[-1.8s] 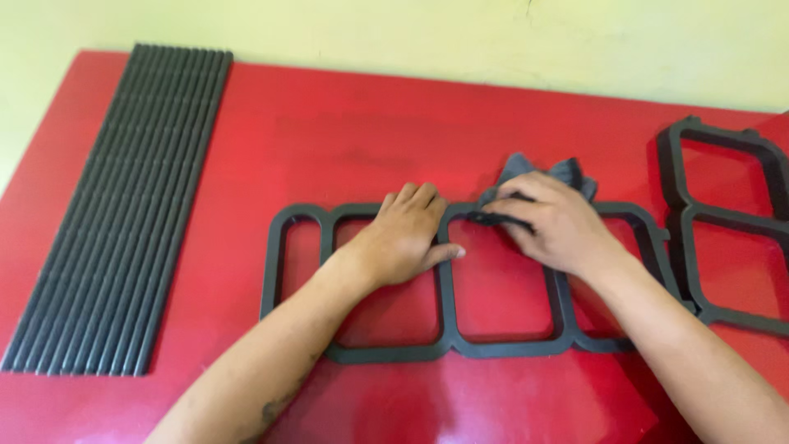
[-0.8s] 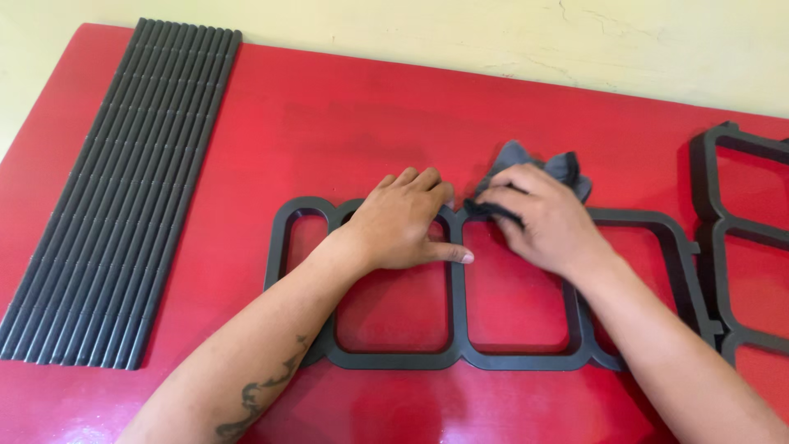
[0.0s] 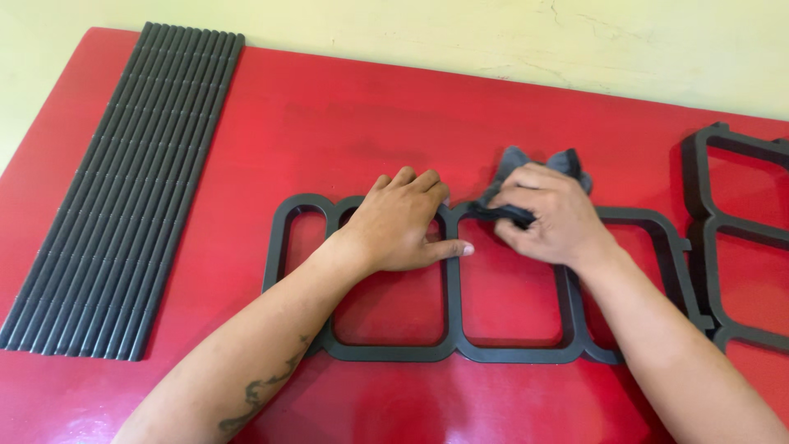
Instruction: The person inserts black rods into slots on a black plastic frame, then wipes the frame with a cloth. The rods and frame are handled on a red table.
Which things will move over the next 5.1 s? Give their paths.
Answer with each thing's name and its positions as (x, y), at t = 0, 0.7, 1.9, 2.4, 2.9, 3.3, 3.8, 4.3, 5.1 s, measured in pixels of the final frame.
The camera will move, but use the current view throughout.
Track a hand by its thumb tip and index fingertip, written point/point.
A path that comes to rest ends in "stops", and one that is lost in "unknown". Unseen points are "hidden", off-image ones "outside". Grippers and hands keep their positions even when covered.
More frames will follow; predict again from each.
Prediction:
black plastic ladder-shaped frame: (476, 281) (474, 280) (473, 271) (464, 259) (483, 214) (477, 185) (510, 166) (506, 166) (538, 164)
gray and yellow cloth: (535, 180) (532, 185) (565, 180) (569, 155) (668, 141) (618, 180) (638, 155) (608, 147) (659, 154)
left hand: (462, 255)/(439, 201) (460, 256)/(438, 202) (459, 250)/(437, 200) (461, 239)/(417, 188) (492, 198)/(467, 133) (481, 187)/(479, 126) (493, 181)/(494, 164) (487, 186)/(485, 170) (530, 191)/(507, 176)
right hand: (500, 221)/(494, 208) (482, 236)/(467, 222) (506, 225)/(499, 218) (537, 151)/(556, 139) (572, 143)/(600, 129) (516, 187)/(540, 177) (519, 190)/(552, 175) (542, 201)/(545, 170) (590, 181)/(593, 168)

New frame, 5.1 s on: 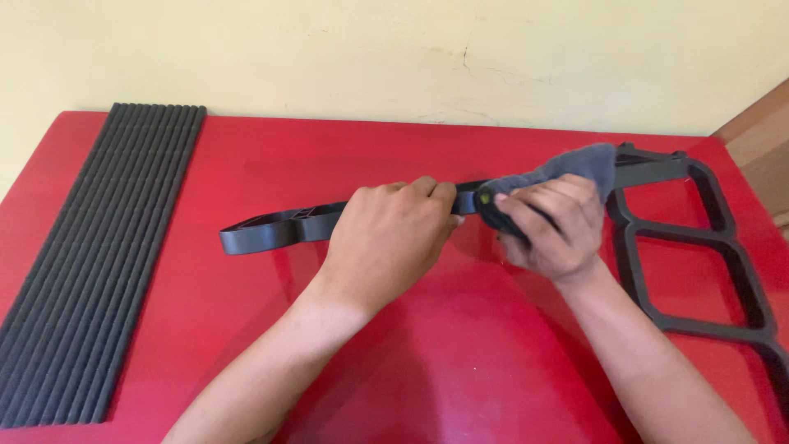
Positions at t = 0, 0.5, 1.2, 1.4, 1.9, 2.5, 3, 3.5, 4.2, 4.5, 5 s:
black plastic ladder-shaped frame: (456, 200) (458, 199) (455, 198) (451, 196) (451, 192) (451, 220) (444, 214) (433, 207) (427, 206) (423, 208) (445, 208)
gray and yellow cloth: (552, 179) (547, 187) (577, 178) (532, 188) (570, 171) (558, 180) (599, 163) (552, 173) (574, 174) (568, 180) (462, 237)
left hand: (454, 224)/(432, 214) (439, 215)/(433, 201) (456, 217)/(439, 199) (457, 209)/(439, 198) (447, 204)/(431, 178) (454, 215)/(463, 159) (423, 182)/(447, 141) (406, 171)/(430, 130) (413, 167)/(435, 123) (410, 198)/(431, 125) (420, 198)/(452, 149)
right hand: (505, 208)/(503, 197) (486, 228)/(488, 210) (549, 180)/(547, 169) (487, 221)/(486, 208) (567, 166)/(568, 146) (541, 183)/(547, 170) (594, 152)/(594, 141) (534, 172)/(539, 159) (498, 179)/(490, 168) (496, 212)/(490, 200) (462, 205)/(468, 184)

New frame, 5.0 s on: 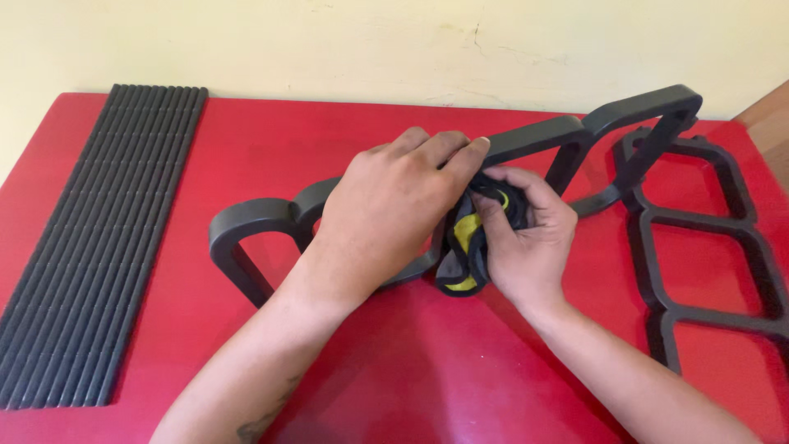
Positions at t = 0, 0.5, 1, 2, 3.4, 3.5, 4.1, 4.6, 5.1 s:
black plastic ladder-shaped frame: (462, 197) (462, 193) (467, 189) (455, 191) (449, 215) stops
gray and yellow cloth: (476, 229) (502, 193) (495, 182) (467, 203) (500, 190) (503, 190) (508, 168) (493, 187) (522, 177)
left hand: (436, 187)/(472, 137) (439, 183)/(466, 136) (442, 175)/(475, 128) (419, 170)/(448, 117) (462, 190)/(489, 166) (484, 190)/(481, 161) (481, 190)/(477, 159) (460, 190)/(449, 174) (474, 234)/(502, 176)
right hand: (478, 196)/(486, 175) (494, 199)/(498, 186) (491, 195)/(485, 178) (466, 220)/(445, 204) (534, 148)/(533, 133) (543, 140)/(542, 129) (527, 169)/(531, 130) (490, 188)/(486, 175) (491, 178)/(527, 142)

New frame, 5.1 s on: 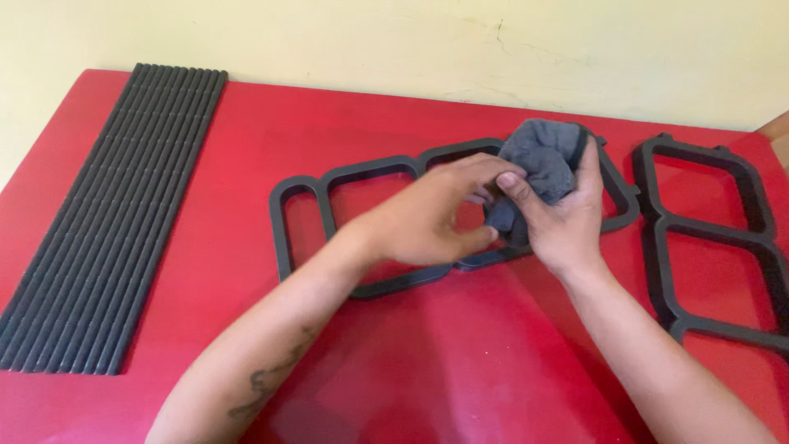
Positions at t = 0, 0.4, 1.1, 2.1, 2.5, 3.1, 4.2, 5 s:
black plastic ladder-shaped frame: (459, 207) (463, 209) (461, 200) (464, 191) (462, 186) (460, 173) (473, 154) (458, 151)
gray and yellow cloth: (535, 170) (498, 199) (476, 214) (524, 241) (494, 240) (513, 180) (531, 188) (574, 171)
left hand: (486, 226)/(515, 169) (425, 232)/(438, 161) (437, 287)/(458, 178) (440, 266)/(464, 180) (438, 245)/(451, 188) (428, 231)/(442, 187) (455, 188)/(460, 154) (468, 187)/(453, 158)
right hand: (504, 171)/(541, 136) (498, 204)/(486, 182) (474, 231)/(455, 206) (543, 258)/(503, 242) (508, 253)/(476, 238) (513, 190)/(506, 162) (502, 194)/(500, 185) (566, 165)/(574, 157)

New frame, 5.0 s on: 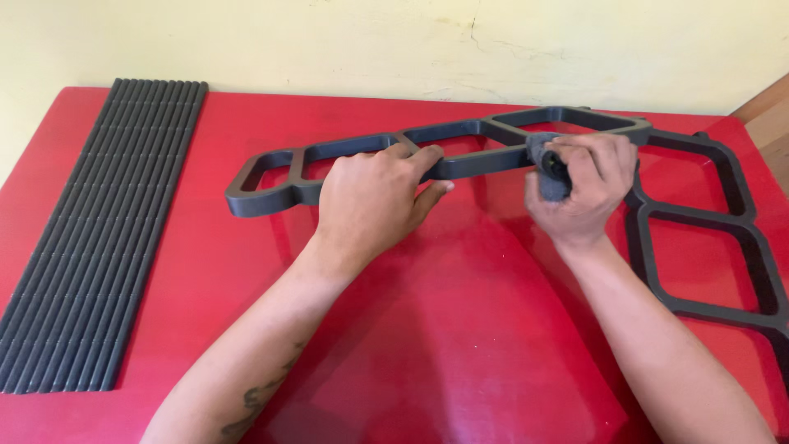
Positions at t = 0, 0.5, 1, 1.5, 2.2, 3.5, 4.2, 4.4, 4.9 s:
black plastic ladder-shaped frame: (438, 150) (433, 146) (424, 146) (416, 155) (397, 186) (407, 214) (418, 223) stops
gray and yellow cloth: (552, 168) (561, 148) (509, 173) (488, 190) (501, 201) (479, 189) (500, 193) (511, 171) (492, 191)
left hand: (449, 186)/(433, 158) (440, 176)/(427, 152) (436, 175)/(431, 148) (445, 192)/(424, 173) (424, 253)/(432, 219) (455, 289)/(468, 274) (466, 296)/(448, 275) (478, 274)/(461, 269) (423, 209)/(417, 154)
right hand: (544, 161)/(552, 154) (547, 146)/(566, 139) (502, 175)/(512, 151) (488, 184)/(485, 166) (500, 209)/(483, 195) (497, 208)/(469, 179) (499, 208)/(491, 180) (511, 181)/(508, 150) (510, 208)/(484, 186)

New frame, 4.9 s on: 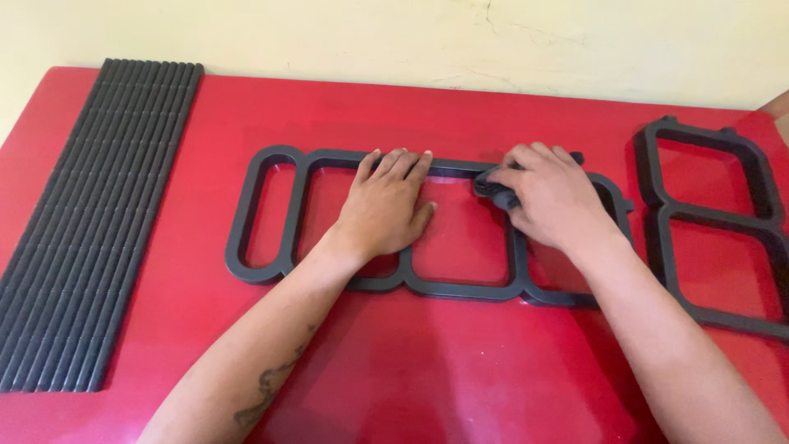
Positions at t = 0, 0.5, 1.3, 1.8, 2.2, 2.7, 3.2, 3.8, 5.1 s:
black plastic ladder-shaped frame: (428, 222) (441, 233) (439, 236) (442, 237) (442, 238) (436, 236) (439, 235) (430, 232) (391, 218)
gray and yellow cloth: (503, 187) (468, 193) (521, 183) (484, 192) (457, 192) (441, 183) (455, 177) (534, 185) (531, 160)
left hand: (431, 205)/(425, 148) (440, 227)/(431, 162) (434, 237)/(433, 157) (432, 246)/(431, 163) (436, 247)/(436, 162) (404, 255)/(413, 149) (405, 257)/(414, 151) (421, 232)/(420, 164) (483, 267)/(445, 165)
right hand: (522, 206)/(494, 182) (485, 204)/(461, 182) (536, 200)/(508, 174) (492, 213)/(465, 193) (469, 210)/(442, 189) (443, 204)/(416, 177) (453, 208)/(417, 170) (547, 189)/(533, 179) (538, 178)/(521, 151)

